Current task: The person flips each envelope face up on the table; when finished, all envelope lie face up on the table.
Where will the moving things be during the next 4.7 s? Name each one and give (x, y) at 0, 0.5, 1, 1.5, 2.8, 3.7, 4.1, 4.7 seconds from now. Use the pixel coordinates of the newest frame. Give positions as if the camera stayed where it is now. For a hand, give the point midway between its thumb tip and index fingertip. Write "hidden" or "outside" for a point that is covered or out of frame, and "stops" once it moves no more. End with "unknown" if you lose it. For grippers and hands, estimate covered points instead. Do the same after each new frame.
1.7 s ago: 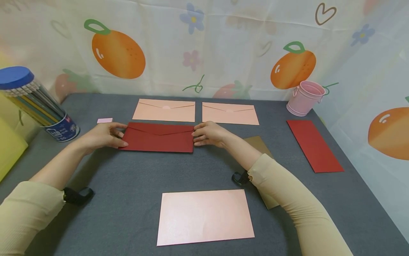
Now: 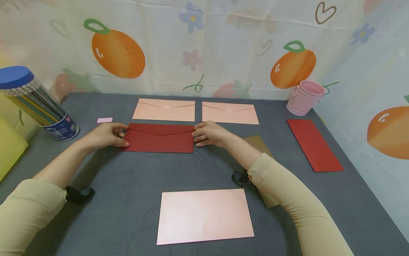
left hand: (127, 136) (128, 133) (144, 125) (164, 127) (221, 145) (234, 154) stops
right hand: (189, 130) (192, 127) (209, 119) (231, 119) (263, 139) (263, 143) stops

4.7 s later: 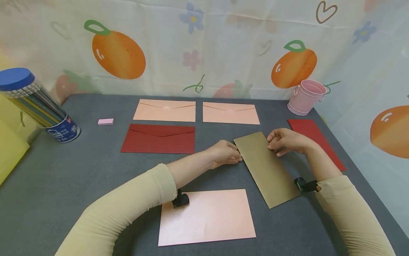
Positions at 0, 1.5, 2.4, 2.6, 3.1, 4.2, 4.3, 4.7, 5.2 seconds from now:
gold envelope: (267, 167) (243, 145) (232, 130) (232, 128) (236, 123) (238, 128) (238, 130) (238, 138) (236, 139)
left hand: (235, 152) (206, 126) (193, 118) (194, 117) (197, 115) (199, 128) (199, 129) (201, 137) (201, 139)
right hand: (263, 145) (256, 137) (258, 138) (259, 135) (262, 129) (266, 126) (266, 127) (264, 132) (260, 135)

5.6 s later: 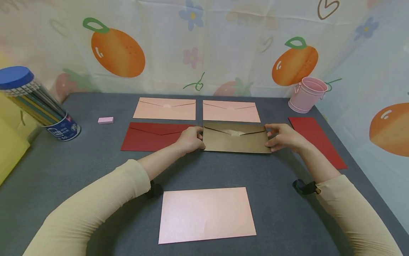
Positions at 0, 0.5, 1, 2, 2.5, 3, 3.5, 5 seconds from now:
left hand: (201, 138) (201, 138) (201, 139) (200, 140) (201, 139) (198, 140) (192, 164) (191, 199)
right hand: (260, 134) (260, 135) (259, 135) (259, 135) (256, 134) (248, 132) (233, 151) (231, 196)

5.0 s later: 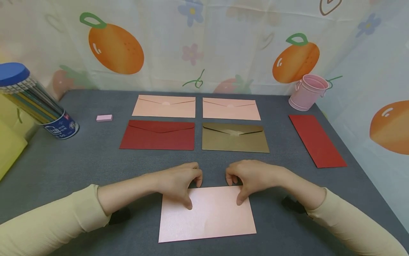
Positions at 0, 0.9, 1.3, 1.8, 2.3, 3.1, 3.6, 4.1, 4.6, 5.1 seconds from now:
pale pink envelope: (206, 213) (210, 191) (218, 175) (222, 160) (218, 146) (212, 135) (213, 127) (210, 131) (210, 133) (206, 138)
left hand: (190, 198) (187, 173) (184, 160) (182, 153) (178, 142) (171, 135) (170, 128) (168, 128) (166, 130) (165, 126)
right hand: (231, 195) (233, 171) (241, 159) (247, 149) (248, 140) (248, 133) (249, 130) (246, 133) (245, 130) (236, 127)

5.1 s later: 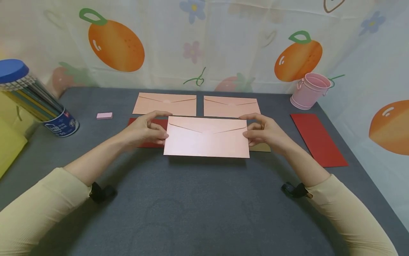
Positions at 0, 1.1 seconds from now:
pale pink envelope: (207, 137) (172, 147)
left hand: (166, 125) (137, 126)
right hand: (237, 126) (210, 137)

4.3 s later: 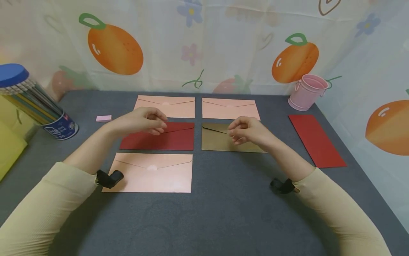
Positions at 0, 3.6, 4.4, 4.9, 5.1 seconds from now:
red envelope: (316, 139) (314, 140) (315, 134) (312, 132) (308, 132)
left hand: (163, 124) (307, 150) (303, 148) (297, 141) (288, 136)

